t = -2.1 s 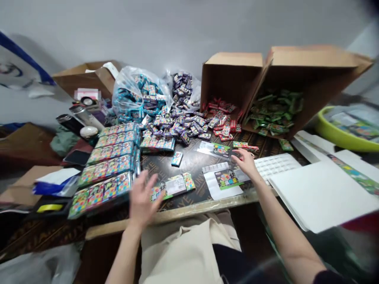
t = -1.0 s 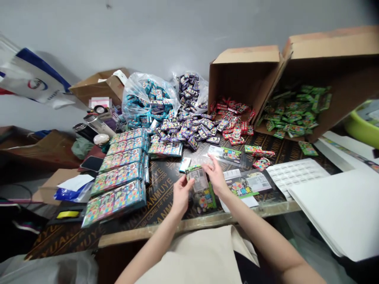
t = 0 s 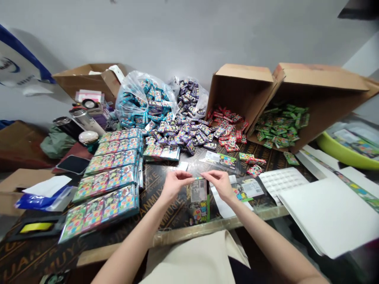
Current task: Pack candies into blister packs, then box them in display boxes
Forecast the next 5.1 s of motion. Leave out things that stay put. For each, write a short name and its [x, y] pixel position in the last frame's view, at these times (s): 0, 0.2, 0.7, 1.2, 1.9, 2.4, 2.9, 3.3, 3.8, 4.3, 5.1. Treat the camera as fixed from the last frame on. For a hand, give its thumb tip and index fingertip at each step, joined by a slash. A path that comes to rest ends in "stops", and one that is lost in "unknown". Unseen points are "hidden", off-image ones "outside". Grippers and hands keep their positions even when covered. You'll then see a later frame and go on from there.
clear candy pack with printed card: [200, 200] [200, 200] [201, 200] [201, 199] [199, 200] [198, 201] [183, 200] [168, 200] [183, 210] stops
left hand: [195, 180]/[193, 178] [196, 180]/[195, 180] [197, 182]/[200, 185] [196, 181]/[199, 183] [194, 182]/[198, 182] [196, 183]/[194, 185] [180, 193]/[180, 179] [190, 212]/[194, 197] [185, 188]/[186, 180] [185, 188]/[184, 186] [180, 189]/[181, 189]
right hand: [205, 176]/[203, 176] [205, 176]/[204, 177] [220, 174]/[217, 168] [218, 180]/[217, 179] [215, 169]/[217, 171] [195, 180]/[199, 179] [213, 179]/[212, 179] [213, 182]/[213, 186] [213, 181]/[214, 182] [205, 167]/[207, 168] [184, 184]/[188, 181]

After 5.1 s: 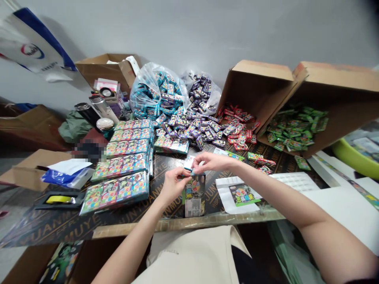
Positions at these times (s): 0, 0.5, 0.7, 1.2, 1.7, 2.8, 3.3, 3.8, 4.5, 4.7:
clear candy pack with printed card: [194, 196] [194, 195] [193, 195] [171, 144] stops
clear candy pack with printed card: [229, 155] [229, 155] [229, 155] [229, 155] [227, 155] [194, 186] [197, 185] [196, 185] [206, 181] [203, 185]
left hand: [191, 178]/[192, 178] [195, 178]/[190, 178] [195, 181]/[192, 174] [186, 148]/[191, 145] [195, 152]/[196, 147] [195, 178]/[205, 177] [203, 188]/[207, 177] [195, 172]/[197, 175] [203, 184]/[203, 177] [194, 168]/[199, 168]
right hand: [196, 173]/[199, 171] [193, 177]/[197, 174] [192, 166]/[196, 166] [204, 147]/[200, 153] [235, 165]/[238, 152] [207, 166]/[213, 156] [205, 187]/[205, 177] [200, 167]/[198, 162] [213, 160]/[207, 162] [215, 162]/[207, 166]

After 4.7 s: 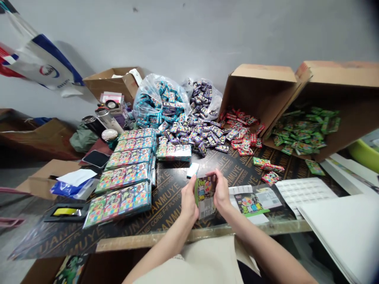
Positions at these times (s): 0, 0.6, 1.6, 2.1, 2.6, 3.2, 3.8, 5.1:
clear candy pack with printed card: [205, 196] [210, 204] [199, 178] [189, 197] [179, 192] [182, 187] [181, 191] [183, 189]
teal candy box: [193, 170] [193, 170] [193, 170] [193, 170] [206, 169] [199, 181] hidden hidden
purple candy box: hidden hidden hidden hidden hidden hidden [211, 162] [214, 170]
left hand: [195, 179]/[201, 178] [204, 184]/[202, 182] [181, 174]/[176, 168] [203, 217]/[206, 189] [195, 196]/[191, 177] [199, 192]/[194, 173] [200, 195]/[195, 176] [204, 199]/[196, 175]
right hand: [217, 171]/[209, 176] [216, 181]/[213, 180] [250, 175]/[247, 170] [206, 178]/[206, 161] [208, 179]/[204, 160] [204, 184]/[201, 165] [209, 166]/[212, 151] [176, 143]/[174, 138]

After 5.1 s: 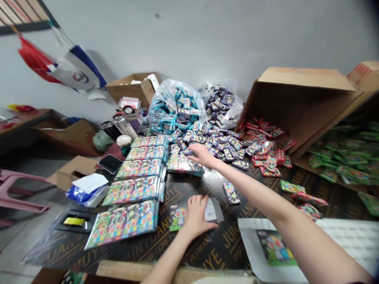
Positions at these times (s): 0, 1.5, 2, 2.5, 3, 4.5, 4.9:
clear candy pack with printed card: [194, 215] [193, 213] [195, 218] [194, 217] [204, 216] [198, 229] [197, 222]
purple candy box: [231, 193] [231, 192] [235, 190] [231, 210] [230, 220] hidden hidden
red candy box: hidden hidden hidden hidden hidden [224, 214] [233, 207]
left hand: [218, 230]/[209, 196] [217, 223]/[209, 195] [221, 204]/[221, 200] [218, 216]/[214, 200] [210, 231]/[211, 197] [225, 212]/[224, 216] [211, 236]/[209, 200]
right hand: [189, 157]/[187, 150] [233, 199]/[225, 176] [242, 198]/[231, 176] [234, 225]/[234, 195] [230, 241]/[228, 199] [231, 240]/[230, 199] [233, 223]/[233, 193]

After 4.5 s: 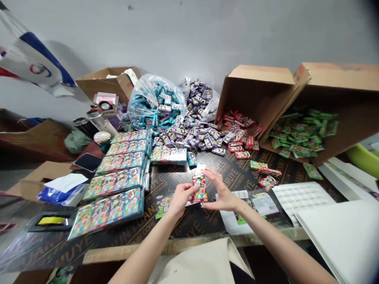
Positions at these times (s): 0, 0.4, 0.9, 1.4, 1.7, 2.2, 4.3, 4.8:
clear candy pack with printed card: [178, 202] [179, 201] [182, 193] [178, 196] [182, 196] [180, 196] [184, 197] hidden
red candy box: [200, 188] [209, 184] [205, 183] hidden hidden hidden hidden hidden
green candy box: [258, 166] [258, 166] [258, 166] [255, 164] [219, 173] [211, 184] [197, 193] hidden
left hand: [200, 186]/[201, 190] [192, 211]/[190, 182] [194, 200]/[189, 174] [189, 200]/[186, 183] [201, 191]/[196, 179] [193, 204]/[190, 181] [191, 204]/[190, 185] unknown
right hand: [205, 206]/[203, 174] [210, 196]/[209, 172] [206, 200]/[207, 174] [251, 166]/[264, 151] [226, 183]/[221, 159] [210, 197]/[211, 171] unknown

